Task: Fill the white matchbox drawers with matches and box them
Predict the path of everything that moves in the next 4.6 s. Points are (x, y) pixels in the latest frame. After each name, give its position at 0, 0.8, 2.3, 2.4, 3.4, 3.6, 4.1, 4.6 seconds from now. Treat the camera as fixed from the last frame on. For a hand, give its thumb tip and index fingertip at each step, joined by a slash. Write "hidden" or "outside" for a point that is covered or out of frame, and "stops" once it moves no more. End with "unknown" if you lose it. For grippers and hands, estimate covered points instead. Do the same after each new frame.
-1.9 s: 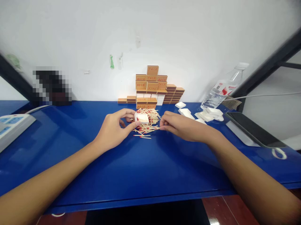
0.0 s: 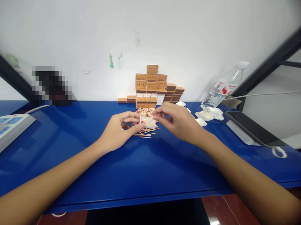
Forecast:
white matchbox drawer: (148, 122) (147, 120) (140, 113) (140, 112) (141, 114) (142, 117) (148, 124) (147, 120)
small bunch of red-tipped matches: hidden hidden hidden hidden (154, 129) (156, 123) (149, 123) (148, 120)
left hand: (146, 124)/(142, 119) (145, 123)/(141, 118) (140, 116)/(134, 111) (140, 116)/(134, 111) (140, 118)/(135, 112) (142, 121)/(137, 115) (148, 130)/(144, 121) (146, 124)/(142, 118)
right hand: (155, 117)/(154, 118) (156, 117)/(158, 119) (156, 128)/(156, 128) (156, 128)/(156, 129) (158, 128)/(160, 131) (160, 123)/(163, 126) (154, 124)/(153, 126) (155, 118)/(154, 118)

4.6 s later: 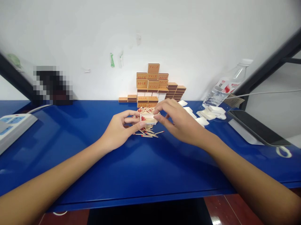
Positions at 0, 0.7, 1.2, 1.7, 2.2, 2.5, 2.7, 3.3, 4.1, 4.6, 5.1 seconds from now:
left hand: (147, 123)/(143, 117) (147, 122)/(142, 116) (147, 125)/(143, 119) (148, 127)/(143, 120) (147, 126)/(142, 119) (148, 127)/(143, 120) (148, 128)/(143, 120) (150, 129)/(145, 121) stops
right hand: (156, 117)/(155, 117) (155, 117)/(154, 120) (154, 122)/(154, 123) (154, 125)/(155, 126) (155, 124)/(156, 126) (154, 123)/(156, 125) (152, 124)/(154, 126) (154, 123)/(155, 124) (153, 124)/(157, 127) (152, 124)/(155, 126) (154, 125)/(155, 125)

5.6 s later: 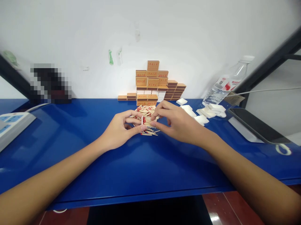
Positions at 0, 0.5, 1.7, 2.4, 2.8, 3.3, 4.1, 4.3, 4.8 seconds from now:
white matchbox drawer: (149, 121) (148, 119) (148, 119) (148, 120) (148, 122) (148, 121) (144, 116) stops
red-tipped match: hidden (148, 117) (154, 108) (148, 120) hidden hidden hidden hidden hidden
left hand: (148, 127)/(143, 119) (147, 124)/(142, 117) (147, 123)/(142, 117) (148, 125)/(142, 118) (148, 128)/(142, 119) (148, 126)/(143, 118) (143, 119)/(138, 113) stops
right hand: (153, 123)/(152, 122) (155, 117)/(155, 119) (158, 105)/(158, 106) (154, 121)/(155, 122) (153, 123)/(155, 125) (153, 120)/(154, 122) (157, 132)/(160, 134) stops

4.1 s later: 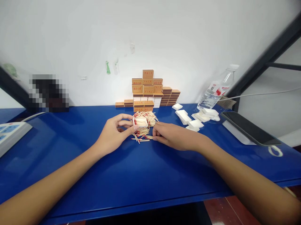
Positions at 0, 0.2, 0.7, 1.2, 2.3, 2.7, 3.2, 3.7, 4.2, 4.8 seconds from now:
white matchbox drawer: (141, 122) (141, 124) (140, 124) (143, 128) (137, 116) (142, 123) (143, 126) (143, 126) (142, 125) (145, 127)
small bunch of red-tipped matches: (150, 137) (151, 137) (151, 137) (146, 124) hidden hidden hidden hidden hidden hidden
red-tipped match: hidden hidden hidden (155, 136) (155, 136) (155, 136) (158, 131) (154, 123) (149, 125) (145, 127)
left hand: (140, 126)/(135, 120) (140, 127)/(135, 122) (140, 127)/(135, 121) (143, 132)/(138, 125) (137, 120)/(132, 117) (141, 127)/(136, 120) (143, 130)/(138, 124) (142, 130)/(137, 124) (142, 128)/(137, 122) (144, 131)/(139, 124)
right hand: (154, 138)/(157, 140) (157, 137)/(159, 139) (156, 137)/(159, 140) (153, 124)/(155, 126) (153, 131)/(158, 132) (157, 136)/(161, 139) (159, 128)/(161, 130) (156, 123)/(159, 126) (156, 128)/(156, 129) (148, 125)/(151, 127)

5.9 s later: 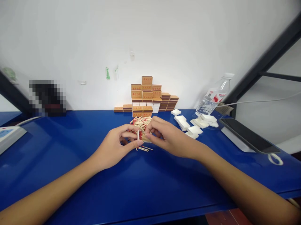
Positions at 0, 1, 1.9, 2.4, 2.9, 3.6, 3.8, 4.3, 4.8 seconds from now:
white matchbox drawer: (145, 136) (139, 127) (145, 136) (146, 136) (144, 132) (145, 136) stops
small bunch of red-tipped matches: (145, 149) (144, 149) (146, 134) (146, 135) hidden hidden hidden hidden hidden
left hand: (145, 140)/(141, 133) (139, 131)/(133, 125) (145, 140)/(139, 133) (145, 141)/(140, 133) (142, 136)/(139, 131) (144, 140)/(140, 133) stops
right hand: (148, 136)/(150, 140) (147, 149)/(150, 151) (150, 133)/(152, 135) (148, 133)/(149, 136) (148, 130)/(149, 132) (151, 133)/(151, 135) stops

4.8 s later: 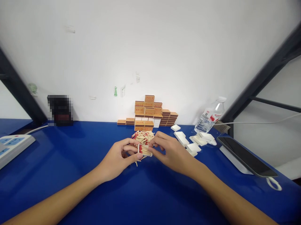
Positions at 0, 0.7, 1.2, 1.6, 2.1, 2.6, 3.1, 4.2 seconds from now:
white matchbox drawer: (145, 150) (145, 149) (138, 138) (136, 136) (135, 133) (135, 134) (136, 135) (146, 150)
small bunch of red-tipped matches: hidden hidden hidden hidden (137, 159) (136, 159) (137, 159) (147, 148)
left hand: (144, 154)/(141, 147) (144, 154)/(140, 146) (136, 142)/(133, 136) (136, 141)/(132, 134) (135, 138)/(130, 132) (135, 138)/(130, 131) (137, 139)/(131, 133) (146, 155)/(142, 146)
right hand: (152, 148)/(151, 149) (149, 150)/(150, 151) (159, 135)/(161, 138) (156, 142)/(153, 139) (145, 153)/(144, 152) (134, 163)/(141, 160) (142, 160)/(144, 161) (151, 147)/(153, 148)

